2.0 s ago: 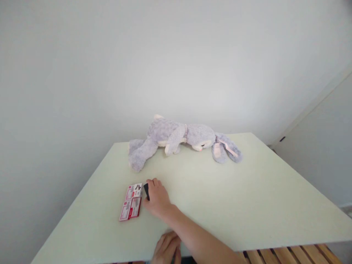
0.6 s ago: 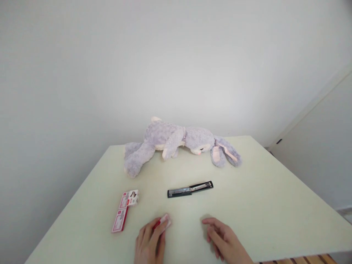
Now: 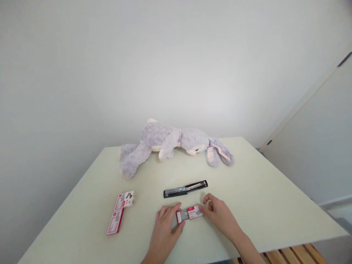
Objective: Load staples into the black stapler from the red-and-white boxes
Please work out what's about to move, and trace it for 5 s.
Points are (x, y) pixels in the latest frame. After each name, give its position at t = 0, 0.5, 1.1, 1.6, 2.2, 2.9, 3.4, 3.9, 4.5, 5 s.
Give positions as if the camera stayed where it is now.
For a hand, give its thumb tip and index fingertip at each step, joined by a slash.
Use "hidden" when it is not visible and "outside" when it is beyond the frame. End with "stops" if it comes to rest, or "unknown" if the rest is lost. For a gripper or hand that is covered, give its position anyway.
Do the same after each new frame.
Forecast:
black stapler: (185, 189) (185, 189) (185, 189) (185, 189) (185, 189) (186, 197) (187, 198) (192, 196) (186, 193) (189, 204)
red-and-white staple box: (191, 213) (181, 217) (182, 216) (183, 216) (193, 213) (191, 216) (191, 216) (191, 216) (191, 216) (177, 212)
left hand: (180, 222)/(182, 205) (180, 223)/(182, 206) (180, 222)/(182, 205) (179, 223)/(181, 204) (182, 213)/(185, 208) (179, 204)/(179, 198) (179, 206)/(179, 199) (179, 206)/(180, 199) (180, 217)/(189, 204) (172, 225)/(177, 194)
right hand: (201, 208)/(201, 208) (189, 213)/(188, 217) (189, 216)/(186, 218) (192, 213)/(189, 215) (202, 215)/(197, 212) (183, 199)/(181, 202) (185, 198)/(184, 196) (206, 196)/(206, 199) (190, 199)/(190, 193) (188, 205)/(188, 196)

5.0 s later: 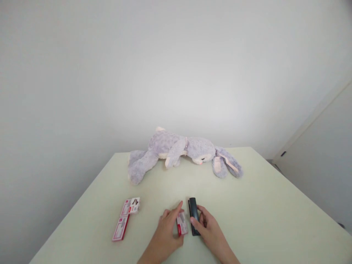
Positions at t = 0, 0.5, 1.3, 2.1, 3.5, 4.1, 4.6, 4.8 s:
red-and-white staple box: (120, 228) (120, 228) (184, 227) (184, 229) hidden hidden hidden hidden
red-and-white staple box: (126, 208) (126, 208) (126, 208) (126, 211) (184, 228) stops
small white box with black picture: (134, 205) (134, 205) (134, 205) (134, 205) (134, 205) (135, 204) (179, 203) (183, 208)
left hand: (176, 237)/(182, 204) (126, 226)/(123, 214) (183, 236)/(190, 218) (123, 218)/(128, 200) (184, 230)/(186, 230) (141, 209)/(140, 210) (177, 199)/(178, 201) (180, 206)/(182, 205)
right hand: (193, 217)/(194, 207) (189, 219)/(189, 209) (189, 223)/(189, 212) (190, 223)/(190, 213) (194, 223)/(189, 213) (199, 232)/(199, 216) (192, 247)/(193, 210) (192, 244)/(191, 212)

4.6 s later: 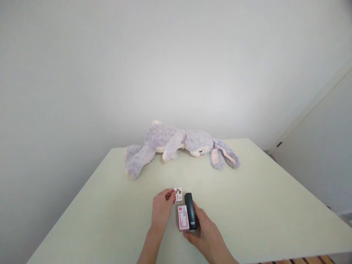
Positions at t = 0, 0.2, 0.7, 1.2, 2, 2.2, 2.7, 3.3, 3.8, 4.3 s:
black stapler: (191, 211) (191, 210) (219, 201) (237, 188) stops
red-and-white staple box: (183, 217) (183, 217) (213, 207) (233, 193) stops
small white box with black picture: (178, 194) (181, 199) (207, 191) (224, 180) stops
left hand: (175, 191)/(176, 193) (178, 197)/(181, 197) (213, 207)/(215, 196) (207, 196)/(206, 188) (174, 221)/(171, 201) stops
right hand: (191, 234)/(191, 201) (190, 231)/(190, 202) (219, 219)/(214, 200) (250, 207)/(248, 193) (190, 225)/(188, 204) stops

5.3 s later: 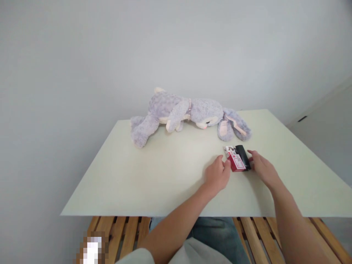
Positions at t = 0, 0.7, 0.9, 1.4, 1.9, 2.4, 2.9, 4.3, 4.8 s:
black stapler: (243, 157) (181, 180) (189, 179) (193, 179) (191, 180) (200, 178) (186, 175) (194, 173) (194, 173)
red-and-white staple box: hidden hidden hidden (168, 185) (168, 185) (176, 191) (179, 194) (180, 192) (176, 191)
red-and-white staple box: (238, 161) (170, 179) (169, 180) (150, 166) (151, 172) (151, 178) stops
small white box with black picture: (230, 150) (172, 170) (171, 170) (171, 167) stops
left hand: (229, 161)/(225, 158) (173, 178)/(169, 176) (173, 183)/(169, 175) (156, 166)/(153, 159) (162, 178)/(164, 169) (178, 193)/(180, 184) (181, 198)/(184, 183) (178, 199)/(180, 184) (175, 195)/(179, 186)
right hand: (256, 152)/(249, 153) (181, 176)/(181, 168) (189, 175)/(190, 168) (194, 176)/(194, 169) (190, 178)/(193, 169) (200, 179)/(197, 169) (186, 170)/(185, 169) (182, 180)/(181, 180) (177, 186)/(175, 186)

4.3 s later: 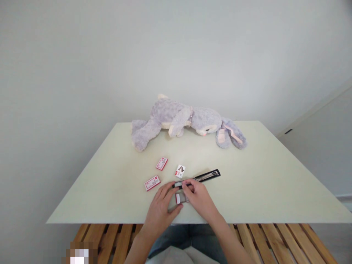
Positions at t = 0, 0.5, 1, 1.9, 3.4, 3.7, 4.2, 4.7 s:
black stapler: (197, 179) (197, 179) (197, 179) (186, 181) (196, 177) (191, 173) (178, 179) (142, 176)
red-and-white staple box: (181, 198) (177, 197) (188, 193) (186, 194) (165, 183) (174, 182) (170, 182) (133, 183)
red-and-white staple box: (162, 163) (162, 163) (162, 163) (162, 163) (164, 164) (168, 167) (165, 167) (128, 168)
red-and-white staple box: (152, 183) (152, 183) (152, 183) (152, 183) (161, 177) (153, 178) (139, 180) (125, 182)
small white box with black picture: (180, 171) (180, 171) (180, 171) (180, 171) (180, 171) (180, 171) (172, 167) (134, 167)
left hand: (178, 205)/(181, 190) (175, 201)/(180, 191) (172, 200)/(173, 197) (183, 201)/(184, 187) (169, 182)/(165, 168) (179, 183)/(173, 172) (171, 183)/(168, 169) (129, 177)/(127, 166)
right hand: (183, 185)/(181, 186) (179, 192)/(177, 192) (200, 193)/(199, 194) (193, 181)/(197, 178) (199, 181)/(202, 179) (190, 171)/(195, 172) (179, 182)/(177, 181) (149, 178)/(149, 172)

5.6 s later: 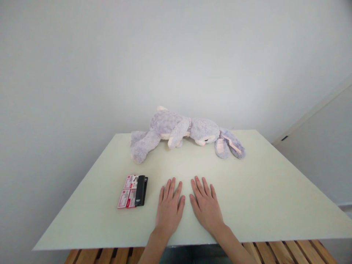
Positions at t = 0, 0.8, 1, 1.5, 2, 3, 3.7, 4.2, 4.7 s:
black stapler: (141, 190) (141, 190) (141, 190) (141, 190) (141, 190) (141, 190) (147, 187) (188, 182) (194, 176)

